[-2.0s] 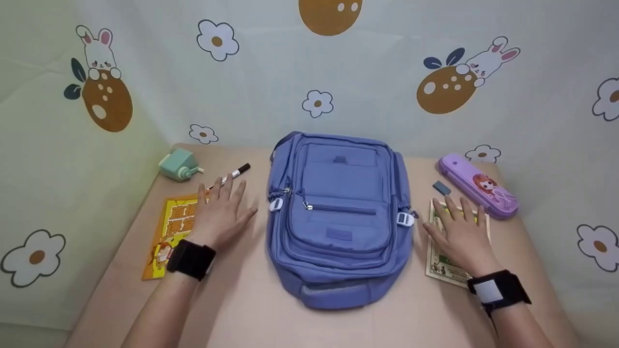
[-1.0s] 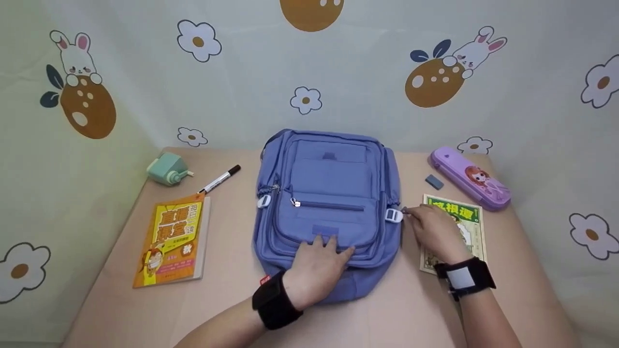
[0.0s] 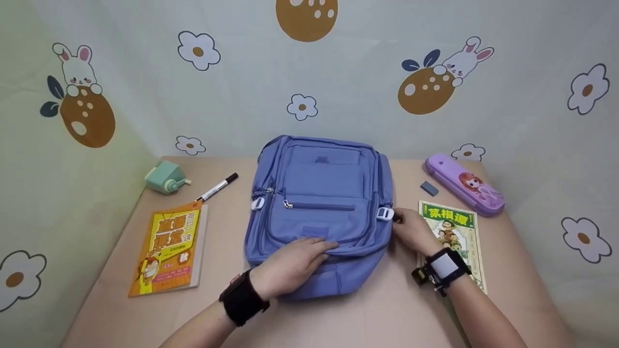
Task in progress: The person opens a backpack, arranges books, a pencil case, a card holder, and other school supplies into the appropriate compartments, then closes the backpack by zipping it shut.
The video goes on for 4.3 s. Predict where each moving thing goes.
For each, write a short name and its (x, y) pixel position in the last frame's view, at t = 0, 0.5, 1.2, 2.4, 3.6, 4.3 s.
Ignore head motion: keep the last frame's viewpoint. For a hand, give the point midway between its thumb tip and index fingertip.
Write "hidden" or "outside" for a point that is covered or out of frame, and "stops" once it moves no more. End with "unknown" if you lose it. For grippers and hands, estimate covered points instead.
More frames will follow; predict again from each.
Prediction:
left hand: (330, 251) (330, 254) (331, 257) (335, 271) (305, 273) (311, 271)
right hand: (383, 222) (389, 219) (390, 249) (393, 257) (384, 277) (352, 289)

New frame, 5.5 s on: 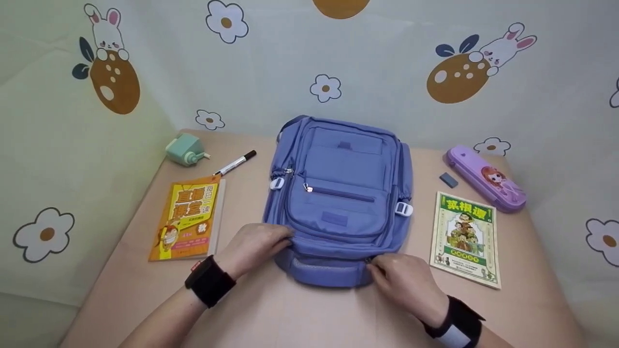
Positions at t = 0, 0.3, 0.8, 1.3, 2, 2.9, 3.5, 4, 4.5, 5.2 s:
left hand: (288, 243) (289, 243) (288, 244) (289, 243) (299, 265) (286, 261) (283, 260) (283, 260) (275, 253) (255, 235)
right hand: (367, 274) (352, 275) (314, 272) (355, 252) (353, 255) (355, 255) (338, 251) (311, 253) (314, 253) (316, 257)

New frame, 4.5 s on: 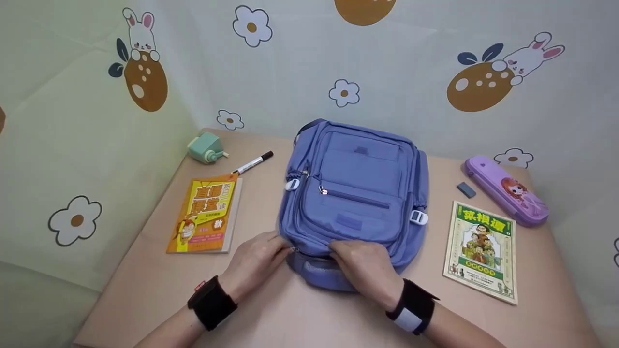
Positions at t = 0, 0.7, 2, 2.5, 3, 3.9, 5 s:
left hand: (287, 252) (268, 234) (270, 213) (277, 187) (275, 182) (304, 202) (311, 174)
right hand: (326, 255) (328, 259) (303, 242) (303, 243) (305, 243) (337, 208) (408, 194)

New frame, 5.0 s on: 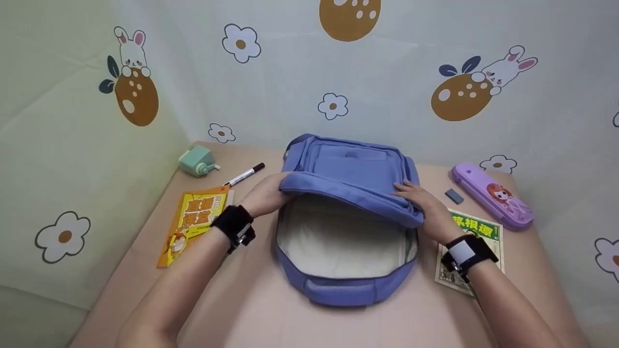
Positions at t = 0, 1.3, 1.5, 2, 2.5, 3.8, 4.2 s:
left hand: (301, 184) (302, 171) stops
right hand: (397, 202) (395, 189) (396, 189) (400, 201) (462, 232) (462, 251) (463, 248)

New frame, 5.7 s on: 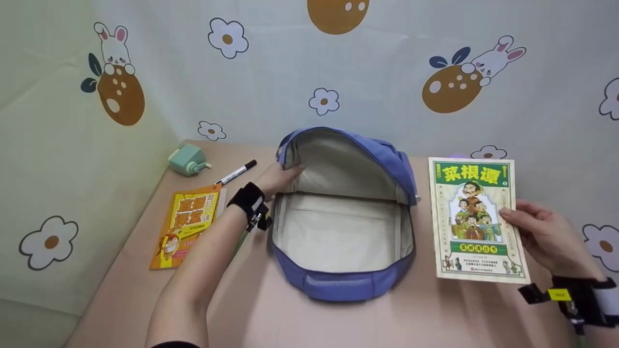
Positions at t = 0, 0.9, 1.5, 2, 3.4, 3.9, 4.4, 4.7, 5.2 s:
green and cream book: (476, 218) (356, 232) (351, 212) (348, 216) (344, 223) stops
left hand: (297, 166) (299, 162) (301, 160) (300, 160) (302, 161) (296, 165) (292, 171) (291, 171) (291, 178)
right hand: (494, 209) (365, 226) (362, 207) (363, 202) (389, 183) (394, 193) (389, 184) stops

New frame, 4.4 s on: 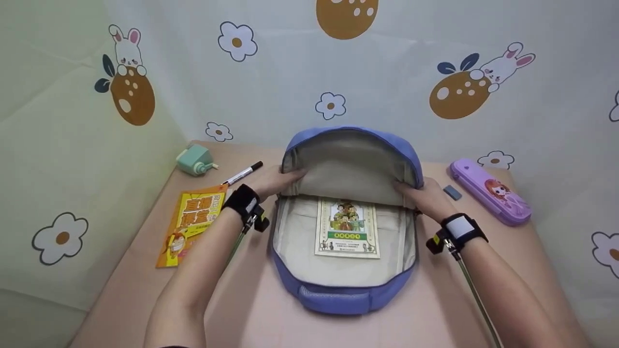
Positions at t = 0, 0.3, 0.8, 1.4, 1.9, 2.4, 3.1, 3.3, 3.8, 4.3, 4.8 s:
orange and yellow book: (192, 224) (192, 224) (192, 224) (192, 224) (192, 224) (199, 229) (197, 229) (197, 229) (201, 228) (205, 232) (269, 261)
left hand: (297, 173) (297, 174) (296, 181) (245, 193) (194, 224) (188, 233) (180, 235) (178, 234) (181, 231) (189, 227) (254, 249)

